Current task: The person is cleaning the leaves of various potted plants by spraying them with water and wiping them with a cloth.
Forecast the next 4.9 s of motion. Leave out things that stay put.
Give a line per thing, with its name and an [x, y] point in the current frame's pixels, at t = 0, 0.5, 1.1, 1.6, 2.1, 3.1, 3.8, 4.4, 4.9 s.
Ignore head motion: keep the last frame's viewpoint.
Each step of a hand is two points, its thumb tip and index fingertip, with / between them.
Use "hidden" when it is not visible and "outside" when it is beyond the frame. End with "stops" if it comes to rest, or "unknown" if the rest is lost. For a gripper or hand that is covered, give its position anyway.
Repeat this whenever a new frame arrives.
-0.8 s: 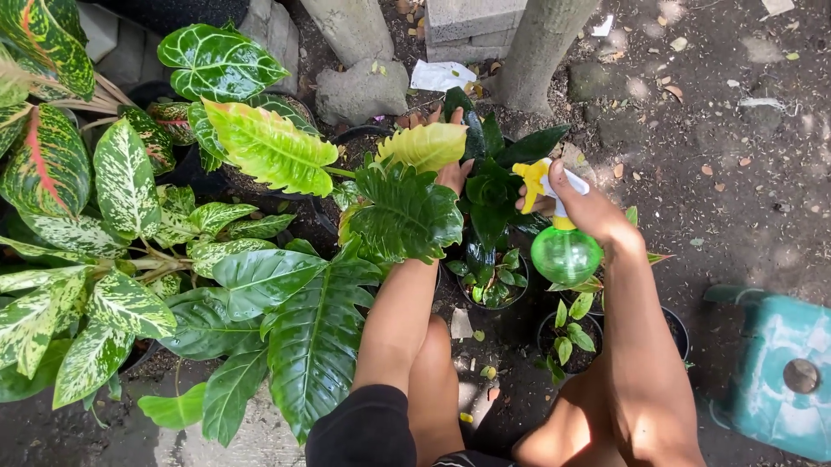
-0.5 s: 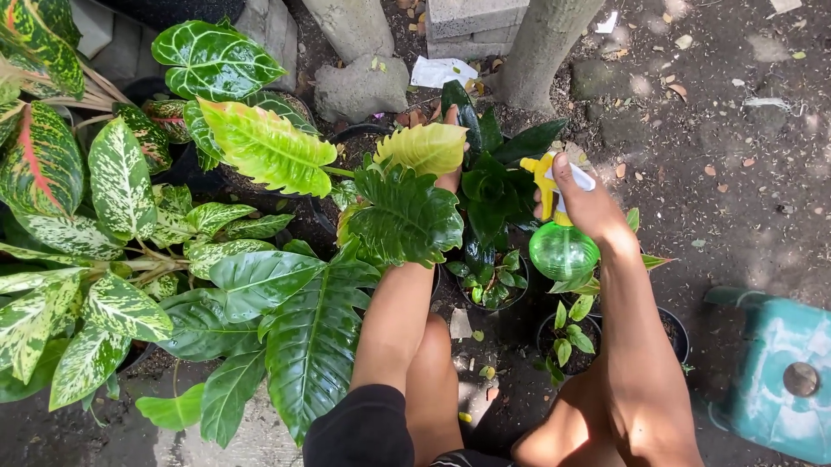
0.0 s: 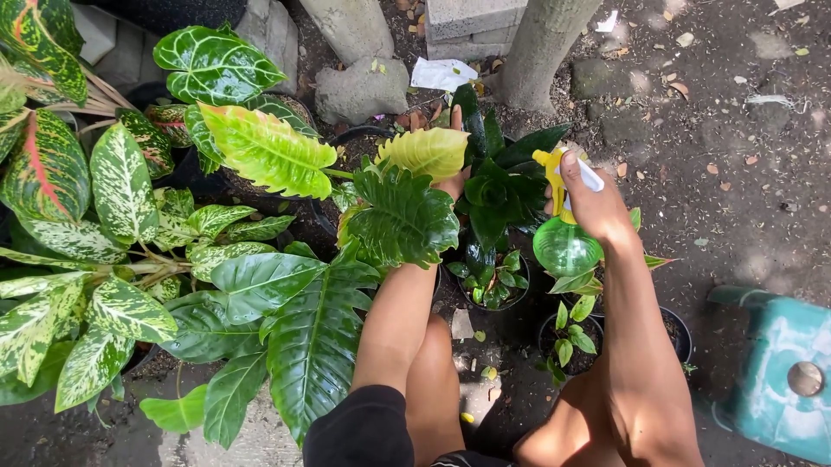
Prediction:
green spray bottle with yellow and white trigger: [566, 226] [561, 232] [602, 239] [600, 234] [620, 251] [611, 260] [600, 261] [603, 262] [607, 271]
left hand: [470, 130]/[456, 97] [478, 140]/[435, 92] [459, 125]/[444, 95] [549, 161]/[543, 165] [523, 183]/[525, 196] stops
right hand: [552, 152]/[544, 205] [549, 175]/[541, 203] [584, 165]/[585, 222] [580, 184]/[586, 208] [595, 181]/[597, 229] [580, 200]/[585, 232] [569, 208]/[573, 226] [579, 206]/[583, 229] [587, 220]/[591, 246]

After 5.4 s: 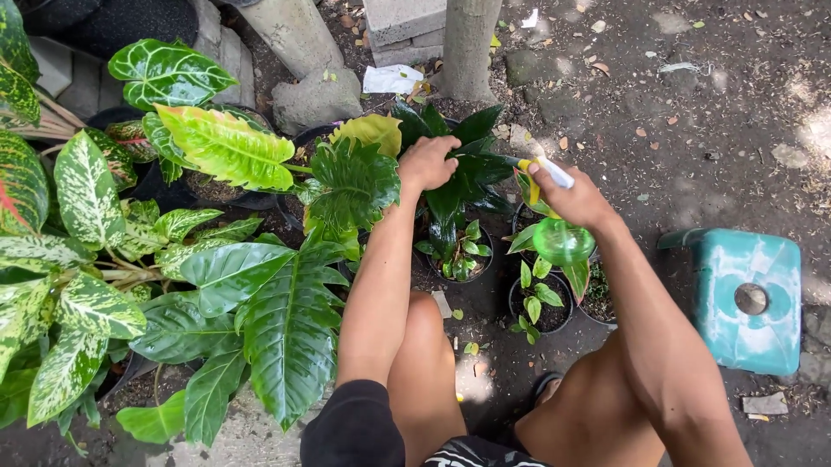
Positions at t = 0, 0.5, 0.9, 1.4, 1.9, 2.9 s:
green spray bottle with yellow and white trigger: [558, 221] [535, 240] [515, 258] [542, 264] [559, 288] [592, 300]
left hand: [453, 157]/[458, 145] [445, 154]/[447, 154] [457, 223]/[456, 205] [454, 221]/[456, 206] [450, 216]/[455, 203] [444, 201]/[432, 190]
right hand: [519, 168]/[539, 198] [501, 216]/[505, 213] [477, 238]/[494, 229] [498, 238]/[519, 230] [522, 268]/[540, 255] [560, 282]/[566, 264]

